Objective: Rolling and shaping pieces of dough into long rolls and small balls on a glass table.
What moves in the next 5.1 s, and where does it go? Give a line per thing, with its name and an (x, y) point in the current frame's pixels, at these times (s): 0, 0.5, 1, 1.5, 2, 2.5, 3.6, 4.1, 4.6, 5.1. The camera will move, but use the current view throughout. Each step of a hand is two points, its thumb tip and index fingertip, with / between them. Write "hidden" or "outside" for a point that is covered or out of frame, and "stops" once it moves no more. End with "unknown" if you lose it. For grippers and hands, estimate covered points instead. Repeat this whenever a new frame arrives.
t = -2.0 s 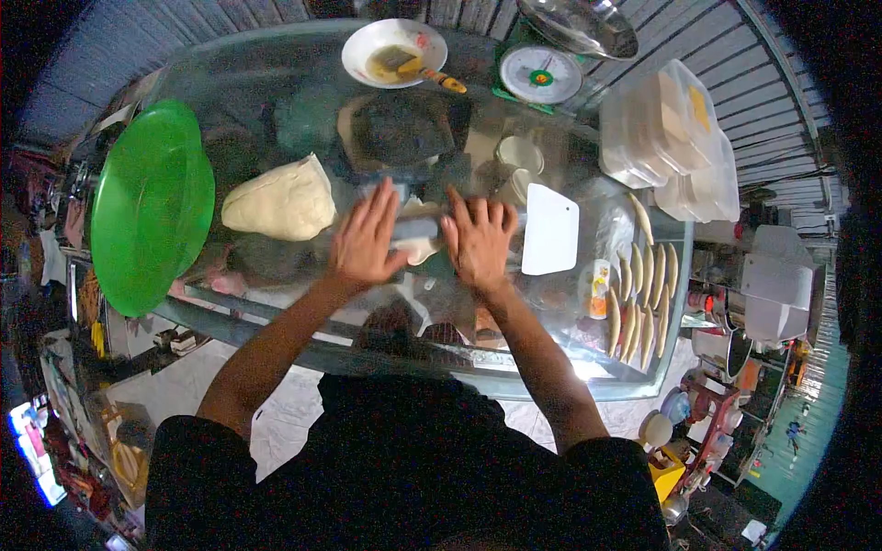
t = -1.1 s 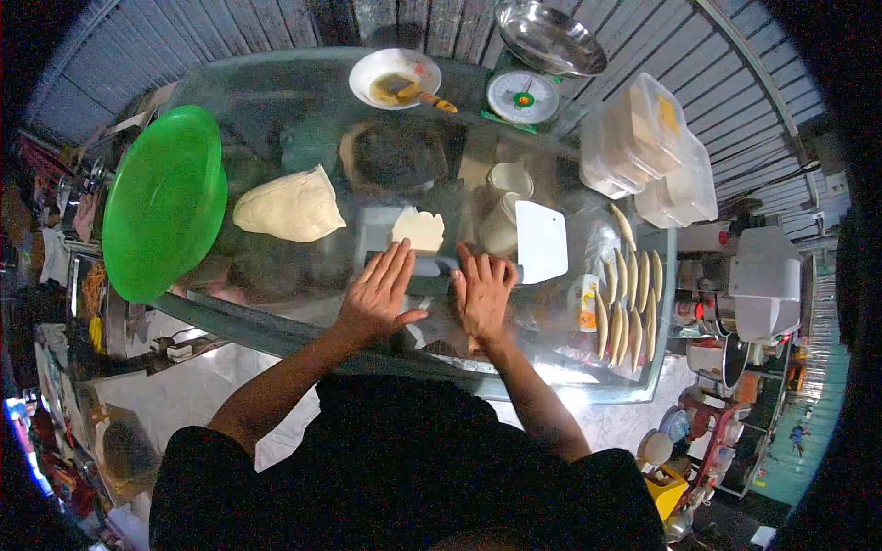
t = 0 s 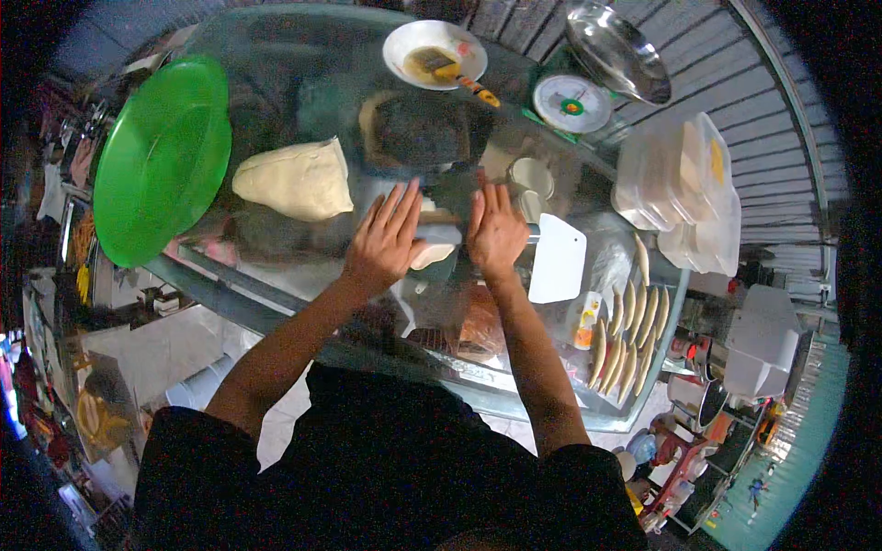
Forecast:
gray rolling pin: (449, 234) (446, 246) (526, 224) (599, 182) (604, 209) stops
left hand: (425, 245)/(416, 196) (437, 276)/(424, 221) (398, 217)/(385, 182) (419, 216)/(412, 203) (417, 214)/(419, 201) (414, 228)/(423, 199) (419, 227)/(427, 205) (417, 254)/(426, 220) (413, 277)/(415, 232) (433, 243)/(443, 230)
right hand: (476, 194)/(482, 181) (463, 231)/(481, 215) (539, 271)/(559, 247) (590, 200)/(605, 182) (436, 228)/(443, 208) (426, 229)/(432, 193) (438, 232)/(443, 210) (452, 254)/(454, 220) (453, 277)/(452, 240) (458, 259)/(461, 241)

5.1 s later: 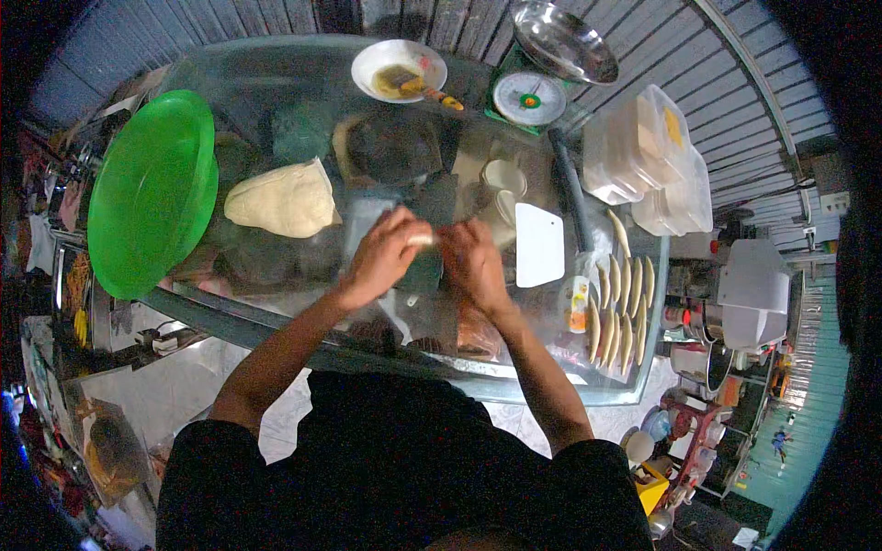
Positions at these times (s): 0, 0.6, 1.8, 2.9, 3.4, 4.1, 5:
small piece of dough: (426, 240) (436, 217) (435, 251) (446, 227) (465, 167) (460, 184) (463, 200)
left hand: (418, 246)/(425, 231) (409, 244)/(428, 221) (422, 288)/(418, 238) (426, 228)/(437, 217) (453, 178)/(454, 148) (450, 211)/(442, 164) (458, 224)/(449, 173)
right hand: (443, 258)/(443, 240) (453, 259)/(446, 238) (445, 276)/(453, 241) (461, 238)/(466, 219) (471, 184)/(480, 156) (461, 207)/(482, 176) (466, 211)/(486, 182)

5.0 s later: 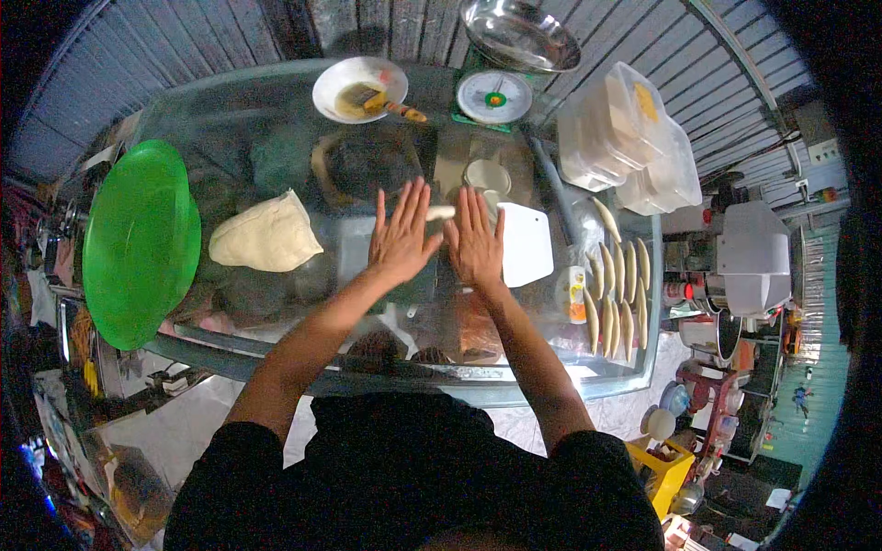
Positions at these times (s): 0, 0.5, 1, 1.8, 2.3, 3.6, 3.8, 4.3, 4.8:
small piece of dough: (440, 212) (429, 195) (439, 198) (435, 203) (433, 203) (590, 224) stops
white plastic dough scraper: (525, 244) (525, 244) (525, 244) (525, 244) (525, 244) (525, 244) (528, 240) (451, 250) (409, 240)
left hand: (441, 235)/(425, 185) (437, 201)/(420, 155) (420, 208)/(422, 185) (431, 232)/(423, 187) (426, 226)/(422, 182) (396, 224)/(390, 211) (391, 237)/(388, 225) (432, 286)/(440, 250) (382, 245)/(378, 219)
right hand: (448, 221)/(464, 189) (444, 193)/(453, 165) (452, 209)/(463, 184) (442, 228)/(452, 194) (446, 229)/(456, 194) (533, 212)/(543, 188) (517, 248)/(538, 224) (450, 255)/(483, 222) (415, 234)/(421, 220)

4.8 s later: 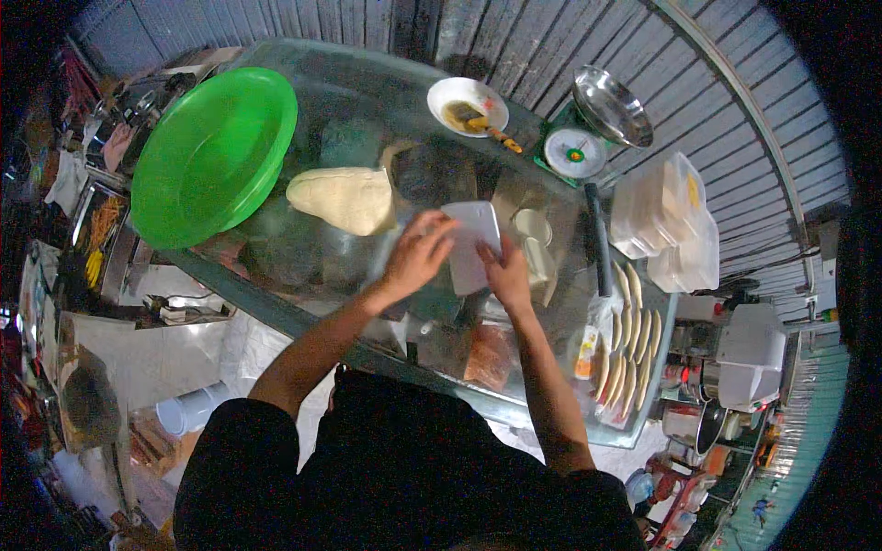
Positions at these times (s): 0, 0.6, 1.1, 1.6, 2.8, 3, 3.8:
small piece of dough: hidden hidden hidden hidden (467, 214) (459, 217) (491, 249)
white plastic dough scraper: (473, 247) (398, 216) hidden hidden (535, 246) (559, 298) (564, 301)
left hand: (449, 243)/(453, 219) (370, 180)/(363, 162) (359, 190)/(356, 169) (354, 189)/(349, 165) (473, 210)/(481, 216) (466, 201)/(479, 210) (492, 238)/(500, 226)
right hand: (480, 243)/(486, 234) (411, 216)/(446, 165) (361, 193)/(388, 145) (367, 185)/(396, 141) (550, 263)/(567, 233) (571, 299)/(584, 270) (505, 247)/(506, 240)

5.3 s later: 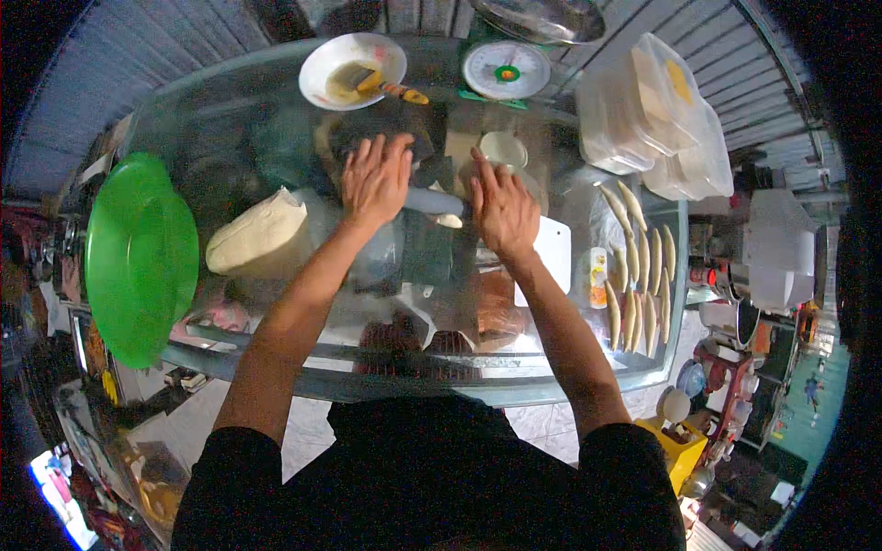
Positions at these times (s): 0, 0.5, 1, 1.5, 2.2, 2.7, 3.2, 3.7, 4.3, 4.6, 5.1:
gray rolling pin: (430, 201) (439, 224) (425, 191) (435, 240) (426, 187) (430, 171) (425, 229) (447, 235) (457, 234) (449, 229) (442, 266)
small piece of dough: (445, 211) (444, 219) (447, 203) (435, 236) (445, 191) (447, 172) (432, 218) (448, 218) (453, 213) (445, 200) (421, 189)
left hand: (409, 155)/(409, 135) (408, 197)/(395, 169) (410, 154)/(405, 127) (418, 254)/(391, 204) (414, 156)/(409, 111) (414, 151)/(418, 110) (406, 262)/(387, 208) (425, 249)/(449, 221) (446, 217)/(451, 200) (450, 196)/(444, 192) (404, 152)/(409, 179)
right hand: (477, 184)/(479, 154) (475, 204)/(487, 181) (482, 163)/(487, 143) (469, 236)/(481, 210) (477, 140)/(484, 126) (485, 131)/(499, 123) (464, 208)/(475, 199) (478, 237)/(478, 202) (476, 238)/(476, 210) (471, 243)/(474, 211) (490, 263)/(481, 238)

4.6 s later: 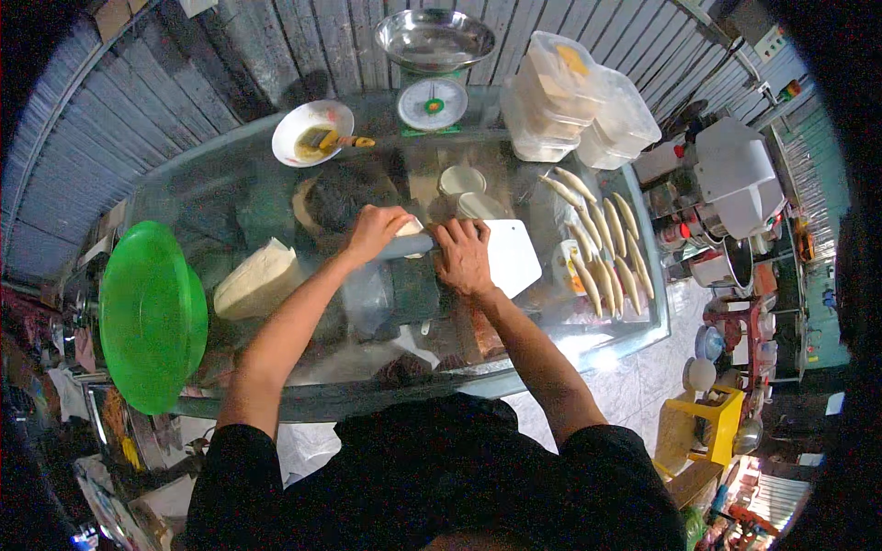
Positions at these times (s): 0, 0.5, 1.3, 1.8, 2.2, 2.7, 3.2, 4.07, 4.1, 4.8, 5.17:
gray rolling pin: (413, 244) (416, 275) (374, 228) (378, 206) (391, 247) (381, 204) (386, 218) (417, 257) (415, 256) (409, 282) (404, 275)
small piece of dough: (409, 226) (388, 223) (372, 229) (374, 229) (386, 247) (377, 207) (380, 220) (410, 262) (407, 261) (394, 212) (391, 226)
left hand: (411, 220)/(407, 220) (366, 194)/(376, 217) (345, 196)/(342, 173) (339, 184)/(336, 188) (346, 245)/(344, 244) (329, 182)/(328, 166) (336, 210)/(338, 201) (388, 282)/(402, 262) (387, 279)/(401, 260) (377, 195)/(384, 195) (353, 215)/(355, 210)
right hand: (440, 258)/(435, 228) (461, 270)/(446, 249) (419, 212)/(421, 187) (418, 176)/(426, 167) (432, 239)/(441, 228) (421, 164)/(428, 160) (424, 191)/(432, 188) (430, 263)/(449, 240) (428, 263)/(448, 241) (434, 283)/(443, 256) (433, 283)/(440, 255)

